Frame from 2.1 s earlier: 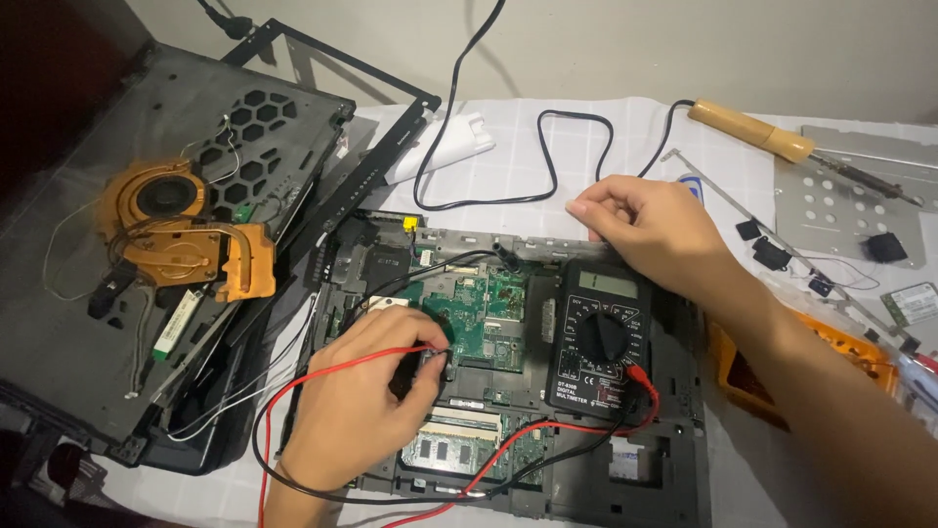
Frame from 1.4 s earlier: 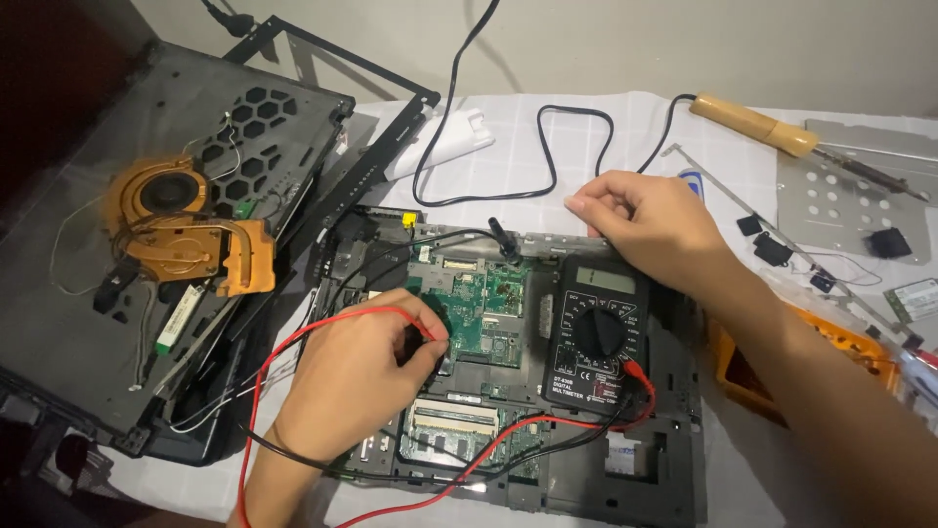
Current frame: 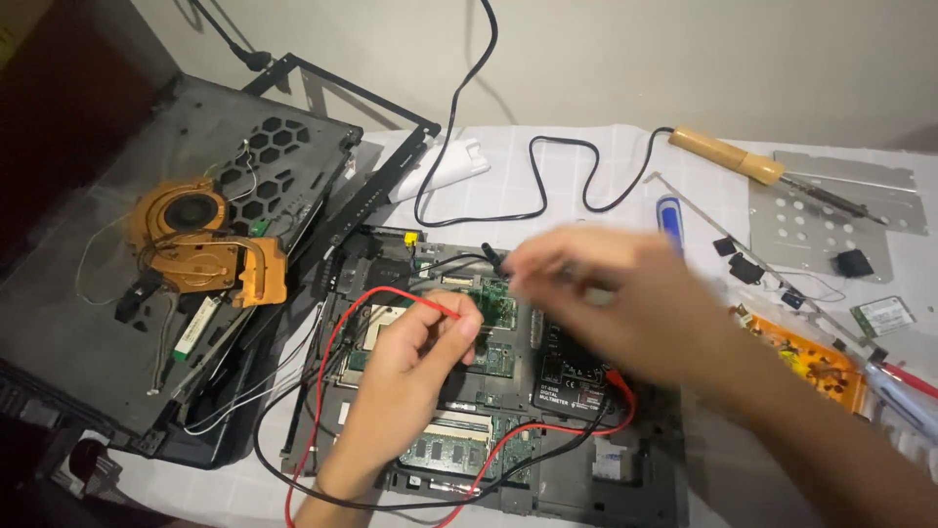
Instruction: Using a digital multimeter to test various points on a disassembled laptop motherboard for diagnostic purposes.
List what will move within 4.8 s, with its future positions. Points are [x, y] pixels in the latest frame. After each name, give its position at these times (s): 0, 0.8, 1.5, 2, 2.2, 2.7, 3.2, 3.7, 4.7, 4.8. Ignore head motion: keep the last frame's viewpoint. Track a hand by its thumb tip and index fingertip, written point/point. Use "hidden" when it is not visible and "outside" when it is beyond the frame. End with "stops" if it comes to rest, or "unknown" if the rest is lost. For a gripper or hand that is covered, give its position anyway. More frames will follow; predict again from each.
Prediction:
red multimeter test lead: [440, 308] [438, 309] [435, 321] [427, 316] [426, 316] [414, 305] [423, 298] [427, 303] [437, 310] [438, 308]
left hand: [472, 320]/[477, 335] [465, 313]/[480, 317] [463, 327]/[485, 308] [457, 324]/[474, 320] [456, 323]/[473, 318] [439, 310]/[445, 280] [441, 304]/[456, 295] [441, 307]/[457, 301] [454, 312]/[461, 301] [455, 312]/[463, 301]
right hand: [526, 289]/[514, 273] [495, 317]/[484, 306] [501, 317]/[501, 283] [514, 297]/[506, 261] [516, 293]/[512, 256] [555, 246]/[545, 232] [568, 193]/[564, 222] [559, 213]/[561, 239] [576, 194]/[579, 212] [576, 194]/[578, 214]

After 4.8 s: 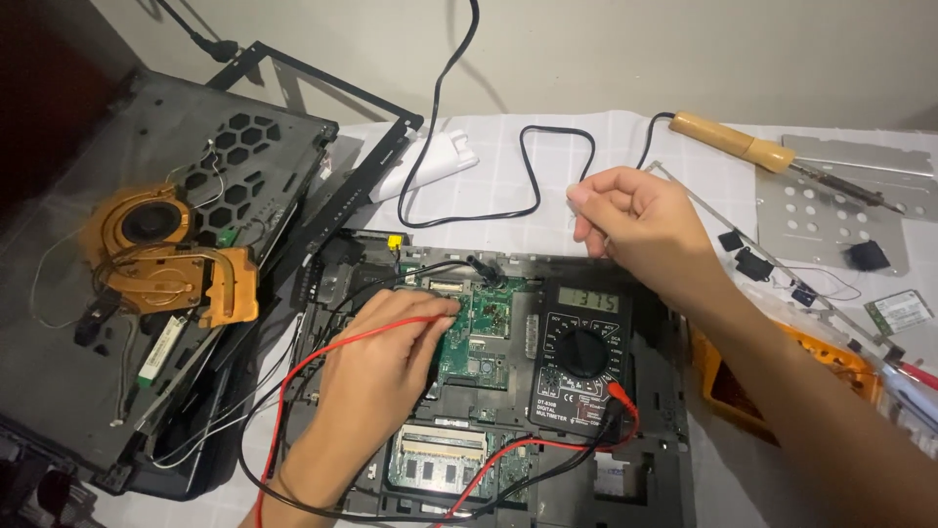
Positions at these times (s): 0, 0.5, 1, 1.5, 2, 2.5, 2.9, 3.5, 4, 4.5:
right hand: [573, 189]/[576, 211] [570, 194]/[571, 214] [564, 200]/[566, 221] [558, 209]/[557, 228] [558, 210]/[559, 231] [557, 210]/[558, 232] [557, 210]/[559, 229] [555, 210]/[558, 231] stops

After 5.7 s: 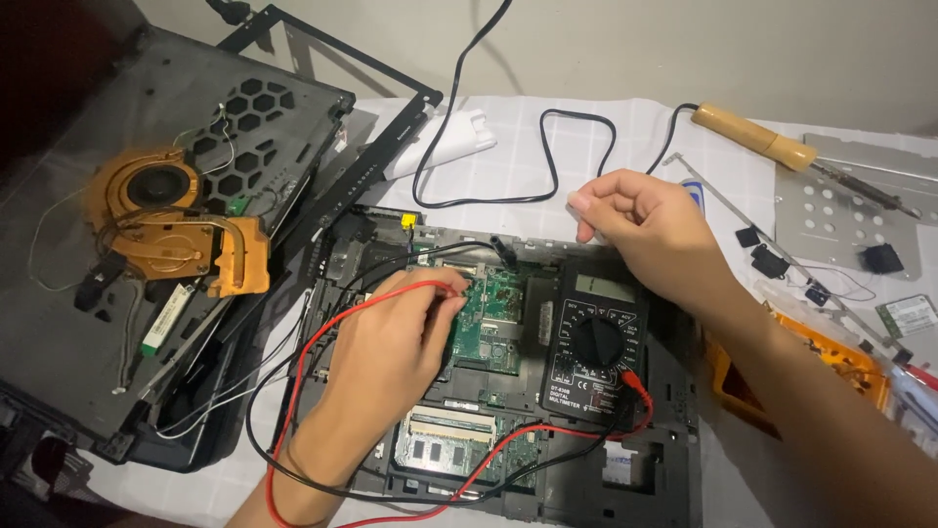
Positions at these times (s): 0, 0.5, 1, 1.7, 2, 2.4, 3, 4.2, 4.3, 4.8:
red multimeter test lead: [438, 286] [446, 289] [446, 286] [447, 286] [446, 286] [446, 287] [449, 286] [457, 278] stops
left hand: [454, 300]/[461, 293] [461, 303]/[465, 298] [465, 301]/[468, 298] [465, 302]/[467, 299] [464, 302]/[468, 298] [463, 297]/[470, 293] [467, 298]/[469, 296] [471, 296]/[475, 296] stops

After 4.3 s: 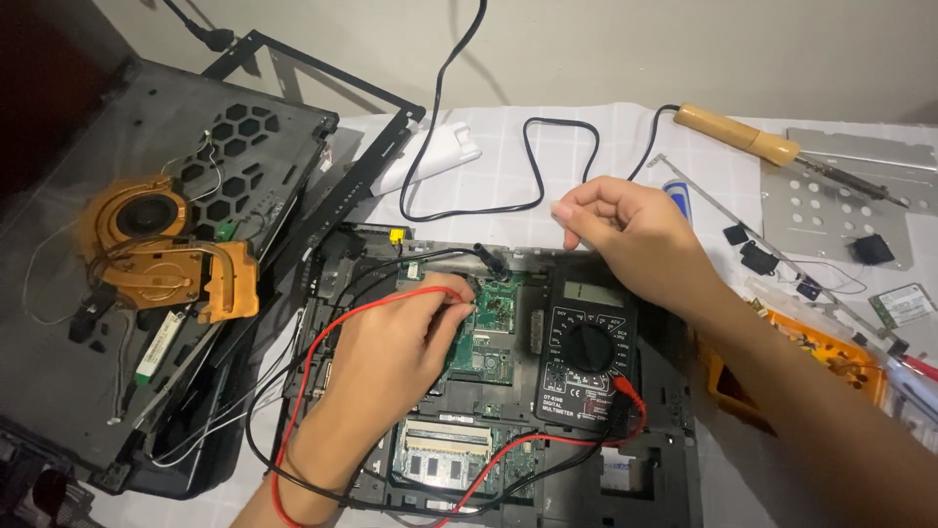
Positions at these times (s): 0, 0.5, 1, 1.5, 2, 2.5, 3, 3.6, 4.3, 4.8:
left hand: [462, 308]/[465, 308] [464, 312]/[463, 317] [461, 311]/[459, 317] [449, 309]/[449, 315] [451, 311]/[458, 316] [446, 310]/[448, 317] [439, 307]/[443, 312] stops

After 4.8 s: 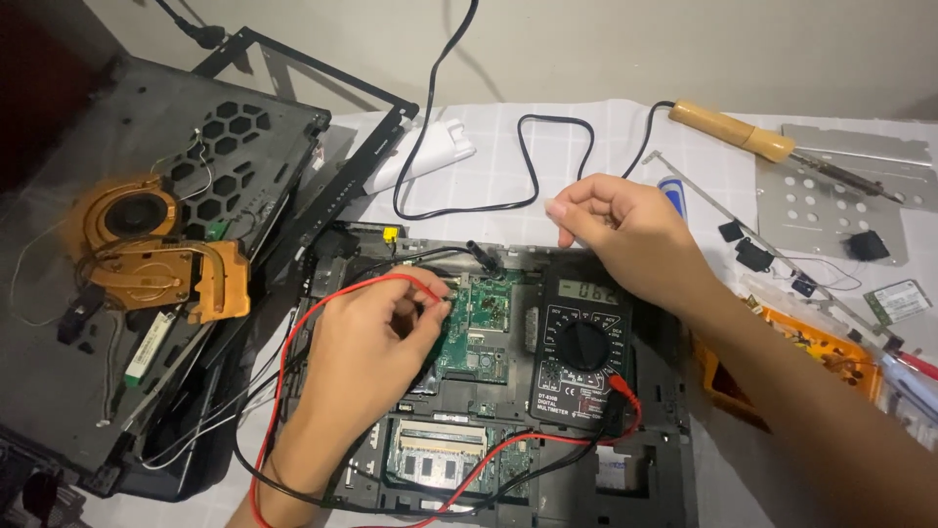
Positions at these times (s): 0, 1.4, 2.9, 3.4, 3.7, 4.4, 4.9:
red multimeter test lead: [424, 286] [430, 292] [421, 287] [411, 282] [397, 280] [364, 276] [359, 280]
left hand: [435, 308]/[436, 312] [443, 314]/[440, 322] [431, 304]/[437, 303] [427, 300]/[431, 299] [410, 299]/[418, 292] [378, 300]/[385, 289] [373, 305]/[379, 293]

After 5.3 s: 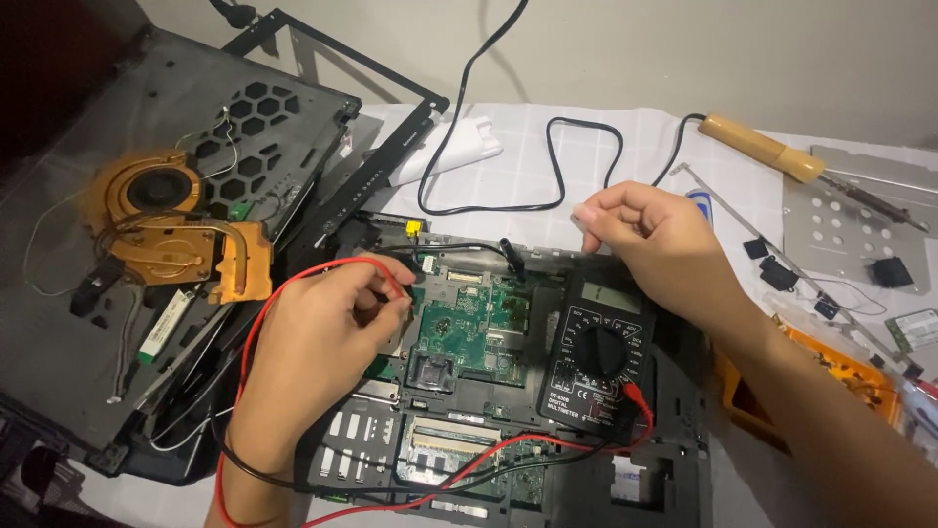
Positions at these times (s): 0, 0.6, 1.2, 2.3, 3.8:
red multimeter test lead: [390, 279] [394, 282] [414, 303] [418, 317] [433, 313]
left hand: [397, 302]/[401, 299] [399, 306]/[400, 310] [425, 335]/[389, 350] [430, 346]/[416, 353] [448, 342]/[406, 352]

